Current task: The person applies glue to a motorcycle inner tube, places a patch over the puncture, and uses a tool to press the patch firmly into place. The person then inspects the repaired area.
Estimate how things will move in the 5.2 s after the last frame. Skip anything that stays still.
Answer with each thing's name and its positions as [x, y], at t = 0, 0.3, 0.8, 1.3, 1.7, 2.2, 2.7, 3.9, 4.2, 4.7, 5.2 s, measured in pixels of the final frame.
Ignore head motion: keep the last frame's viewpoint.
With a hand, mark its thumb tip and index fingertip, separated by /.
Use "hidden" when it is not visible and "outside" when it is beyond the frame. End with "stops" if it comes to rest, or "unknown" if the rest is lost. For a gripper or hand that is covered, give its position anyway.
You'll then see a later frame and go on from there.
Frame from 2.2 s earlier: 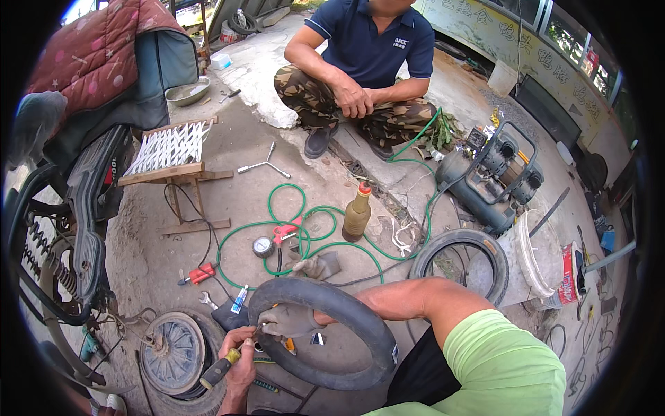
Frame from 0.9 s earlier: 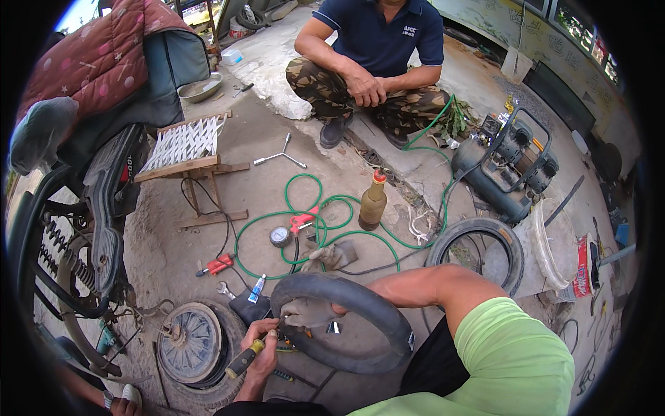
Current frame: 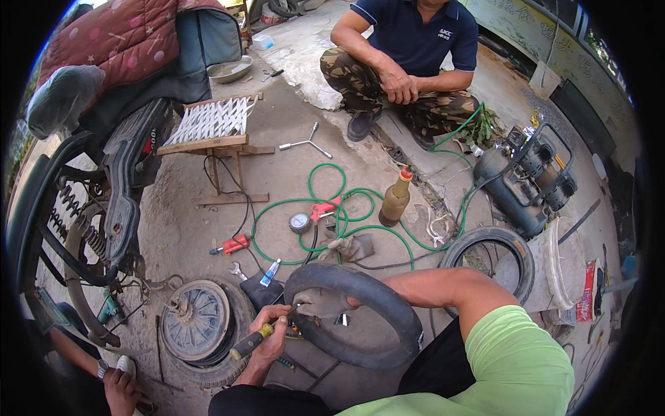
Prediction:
black rubber inner tube: [352, 315] [353, 315] [353, 316] [353, 316] [355, 315] [355, 315] [354, 316] [354, 317] [353, 318] [337, 301] [346, 285]
yellow and black screwdriver: [266, 331] [269, 330] [270, 331] [270, 330] [270, 330] [269, 331] [269, 332] [269, 333] [267, 333] [280, 325] [324, 301]
left hand: [282, 318]/[286, 315] [284, 318]/[287, 316] [285, 318]/[288, 313] [285, 318]/[288, 313] [284, 319]/[288, 316] [286, 319]/[288, 314] [284, 320]/[288, 313] [284, 321]/[288, 317] [283, 322]/[286, 319] [308, 323]/[315, 317] [356, 302]/[345, 309]
right hand: [300, 308]/[295, 301] [302, 311]/[298, 310] [300, 311]/[298, 312] [300, 311]/[299, 312] [302, 311]/[300, 311] [301, 312]/[299, 311] [300, 313]/[299, 312] [302, 313]/[299, 309] [302, 316]/[298, 312] [295, 278]/[293, 281] [309, 252]/[306, 252]

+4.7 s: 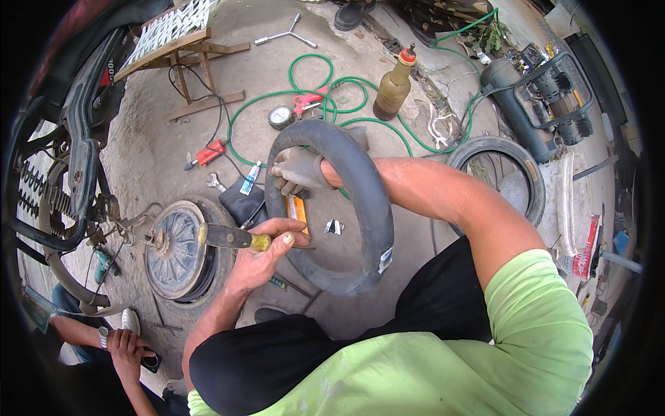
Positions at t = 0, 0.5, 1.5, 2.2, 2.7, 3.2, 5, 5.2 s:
black rubber inner tube: [329, 206] [337, 186] [281, 190] [318, 197] [315, 193] [254, 176] [280, 203] [280, 206]
yellow and black screwdriver: [260, 242] [309, 208] [191, 205] [232, 195] [230, 191] hidden [104, 95] [71, 88]
left hand: [292, 237]/[301, 228] [349, 209]/[336, 218] [203, 196]/[220, 194] [250, 201]/[272, 198] [263, 206]/[264, 185] [244, 167]/[242, 159] [146, 145]/[165, 138] [93, 88]/[130, 77]
right hand: [278, 180]/[277, 185] [290, 147]/[287, 148] [332, 160]/[332, 162] [347, 163]/[352, 168] [352, 164]/[358, 170] [273, 184]/[273, 188] [276, 201]/[275, 195] [275, 201]/[274, 198]

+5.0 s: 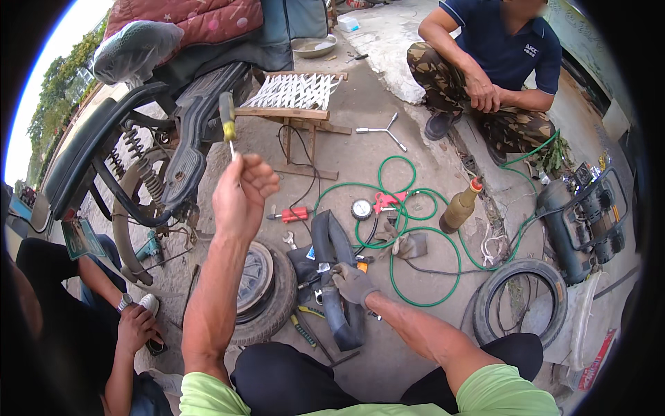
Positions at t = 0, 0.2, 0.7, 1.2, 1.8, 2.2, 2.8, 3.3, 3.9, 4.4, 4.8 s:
yellow and black screwdriver: [230, 131] [216, 118] [295, 278] [295, 275] [297, 276] [299, 278] [303, 281] stops
left hand: [252, 190]/[271, 193] [236, 130]/[265, 137] [322, 274]/[327, 274] [319, 270]/[324, 269] [322, 271]/[325, 269] [323, 272]/[326, 269] [326, 274]/[329, 271] stops

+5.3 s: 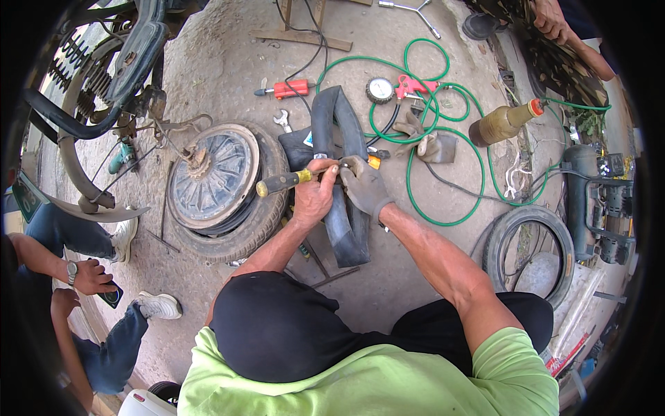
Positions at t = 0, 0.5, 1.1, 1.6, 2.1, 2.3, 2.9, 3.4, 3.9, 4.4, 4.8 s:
yellow and black screwdriver: [304, 176] [304, 175] [305, 175] [306, 175] [305, 176] [305, 175] [306, 175] [307, 176] [286, 166] [307, 152] [316, 147]

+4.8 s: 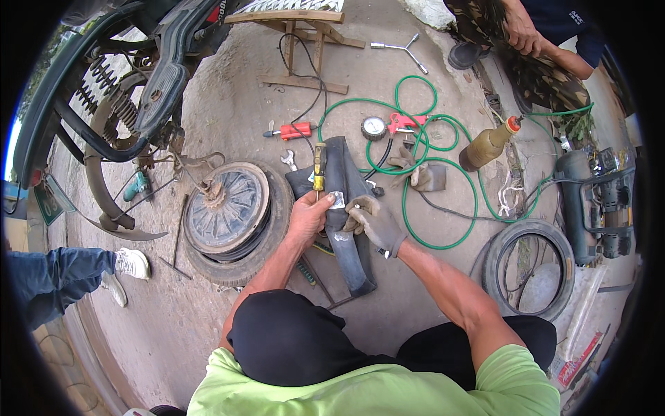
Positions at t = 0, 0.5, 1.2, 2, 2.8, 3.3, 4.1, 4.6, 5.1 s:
black rubber inner tube: [344, 213] [325, 181] [321, 189] [345, 168] [149, 175] [135, 168] [139, 162] [143, 157] [148, 160]
yellow and black screwdriver: [319, 182] [276, 150] [282, 154] [285, 179] [149, 246] [54, 260] [73, 174] [75, 176] [75, 190]
left hand: [332, 194]/[327, 200] [303, 172]/[306, 168] [310, 175]/[313, 168] [285, 202]/[293, 196] [146, 269]/[146, 250] [58, 297]/[56, 272] [79, 182]/[71, 174] [84, 183]/[75, 174] [81, 197]/[72, 188]
right hand: [351, 209]/[348, 209] [347, 176]/[347, 166] [316, 187]/[318, 186] [355, 131]/[346, 116] [124, 121]/[125, 110] [98, 145]/[100, 138] [102, 122]/[106, 127] [104, 129]/[108, 132] [106, 128]/[112, 132]

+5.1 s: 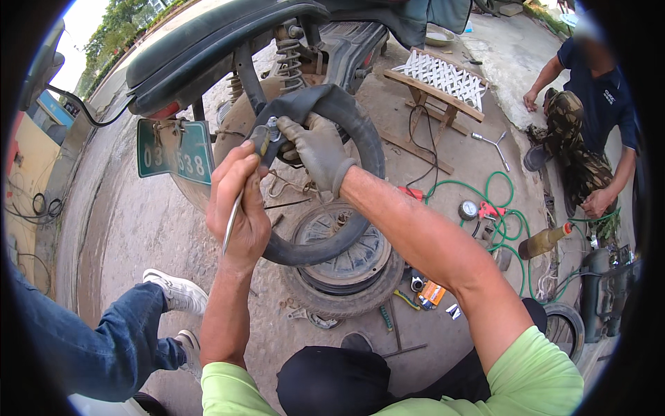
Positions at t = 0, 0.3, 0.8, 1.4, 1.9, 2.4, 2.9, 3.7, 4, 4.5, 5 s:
yellow and black screwdriver: [250, 164] [249, 161] [269, 186] [296, 177] [255, 145] [274, 154] [261, 186] [236, 168] [264, 167] [260, 175] [248, 181]
left hand: [253, 177]/[249, 160] [253, 167]/[253, 149] [277, 197]/[276, 179] [309, 191]/[311, 172] [260, 147]/[261, 124] [285, 157]/[289, 137] [271, 183]/[272, 159] [243, 163]/[245, 131] [268, 166]/[270, 136] [258, 173]/[262, 145] [240, 194]/[241, 167]
right hand: [281, 118]/[278, 124] [284, 129]/[278, 126] [281, 133]/[278, 129] [283, 147]/[285, 140] [279, 145]/[279, 138] [276, 154]/[278, 141] [280, 157]/[285, 140] [283, 154]/[285, 141] [281, 155]/[284, 140] [282, 156]/[284, 142] [284, 145]/[281, 136]

